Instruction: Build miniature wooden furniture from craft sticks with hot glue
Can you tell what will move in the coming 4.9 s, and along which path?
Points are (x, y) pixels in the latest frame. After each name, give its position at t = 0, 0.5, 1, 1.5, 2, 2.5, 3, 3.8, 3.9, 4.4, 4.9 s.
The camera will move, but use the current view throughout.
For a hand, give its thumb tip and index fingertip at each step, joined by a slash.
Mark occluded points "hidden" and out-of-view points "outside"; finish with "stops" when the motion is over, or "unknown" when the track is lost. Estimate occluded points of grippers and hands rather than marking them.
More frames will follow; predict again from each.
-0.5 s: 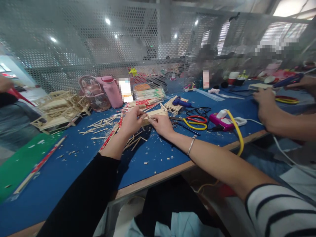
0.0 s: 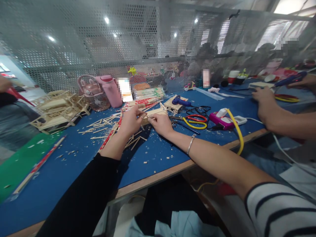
left hand: (145, 116)/(145, 106) (135, 108)/(135, 110) (145, 120)/(148, 116) (145, 120)/(149, 116) (144, 120)/(149, 115) (143, 123)/(148, 115) (131, 116)/(132, 105) (138, 115)/(126, 96) (157, 121)/(139, 96) (147, 115)/(124, 96) (150, 117)/(128, 96)
right hand: (149, 119)/(148, 119) (149, 119)/(148, 120) (150, 119)/(148, 120) (150, 121)/(148, 120) (150, 120)/(148, 120) (152, 123)/(148, 119) (150, 120)/(148, 118) (159, 105)/(158, 107) (151, 111)/(151, 110) (139, 120)/(138, 110) (141, 120)/(141, 105)

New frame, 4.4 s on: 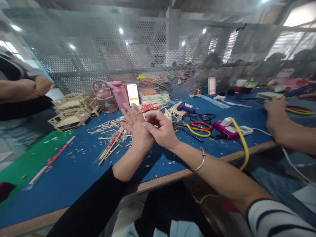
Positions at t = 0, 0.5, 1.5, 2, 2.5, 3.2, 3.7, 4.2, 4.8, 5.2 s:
left hand: (153, 119)/(133, 102) (156, 121)/(137, 102) (138, 118)/(138, 122) (145, 127)/(146, 116) (145, 128)/(147, 118) (145, 128)/(148, 119) (145, 128)/(148, 119) (139, 119)/(140, 119) (127, 114)/(132, 115) (127, 113)/(133, 125)
right hand: (146, 124)/(145, 115) (147, 124)/(148, 110) (166, 111)/(166, 117) (154, 127)/(154, 123) (153, 124)/(153, 125) (154, 124)/(153, 125) (153, 124)/(153, 126) (164, 114)/(162, 106) (179, 107)/(181, 103) (176, 108)/(177, 104)

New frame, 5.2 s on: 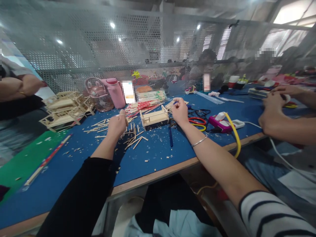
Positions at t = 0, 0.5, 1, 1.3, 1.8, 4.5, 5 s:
left hand: (123, 111)/(130, 123) (125, 110)/(127, 121) (126, 110)/(128, 125) (117, 111)/(123, 119) (116, 113)/(121, 118) (98, 131)/(99, 130) (98, 124)/(98, 126)
right hand: (172, 105)/(173, 101) (172, 105)/(173, 101) (169, 105)/(167, 109) (166, 104)/(165, 109) (167, 104)/(166, 108) (168, 105)/(167, 104) (167, 106)/(167, 104)

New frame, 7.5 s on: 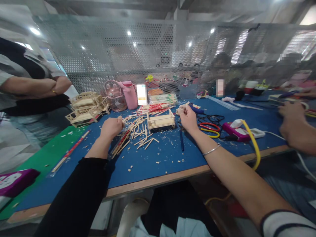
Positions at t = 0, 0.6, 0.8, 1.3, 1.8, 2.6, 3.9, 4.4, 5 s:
left hand: (123, 117)/(123, 128) (126, 113)/(128, 129) (124, 115)/(127, 116) (127, 113)/(126, 107) (123, 110)/(127, 115) unknown
right hand: (179, 110)/(179, 108) (179, 109)/(179, 107) (179, 109)/(179, 107) (179, 109)/(178, 107) (179, 110)/(179, 108) (178, 109)/(178, 107) (137, 120)/(142, 124) (153, 113)/(156, 114) (201, 128)/(206, 129)

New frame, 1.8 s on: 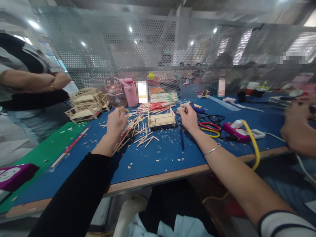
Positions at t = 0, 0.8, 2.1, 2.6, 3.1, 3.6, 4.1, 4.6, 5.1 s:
blue-handled cutting pliers: (184, 133) (184, 133) (184, 133) (184, 133) (184, 133) (184, 133) (184, 133) (191, 129) (205, 121)
yellow-handled cutters: (207, 132) (207, 132) (207, 132) (207, 132) (202, 130) (202, 132) (199, 130) (201, 131) (206, 128)
right hand: (180, 108)/(180, 106) (179, 108)/(179, 106) (138, 118)/(142, 122) (154, 111)/(157, 112) (202, 127)/(206, 128) (201, 129)/(201, 125) (194, 131)/(197, 132) (201, 126)/(204, 128) (217, 113)/(196, 120)

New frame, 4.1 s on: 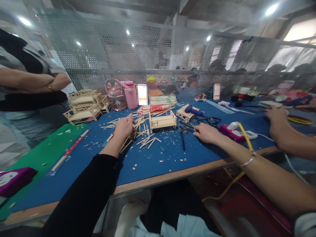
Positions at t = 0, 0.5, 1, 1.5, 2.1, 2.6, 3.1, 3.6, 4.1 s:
blue-handled cutting pliers: (187, 132) (194, 130) (210, 122) (195, 111) (186, 98) (191, 114) (185, 122) stops
yellow-handled cutters: (199, 132) (201, 132) (209, 129) stops
left hand: (132, 115)/(136, 125) (133, 118)/(134, 118) (139, 120)/(140, 119) (148, 116)/(148, 113) (167, 111)/(164, 113) (137, 111)/(137, 117) (132, 113)/(134, 111) (152, 130)/(149, 131) (155, 128)/(150, 111)
right hand: (194, 133)/(196, 134) (201, 127)/(203, 129) (217, 115)/(197, 121) (194, 103)/(193, 117) (181, 108)/(171, 94) (183, 117)/(185, 114) (176, 121)/(177, 121) stops

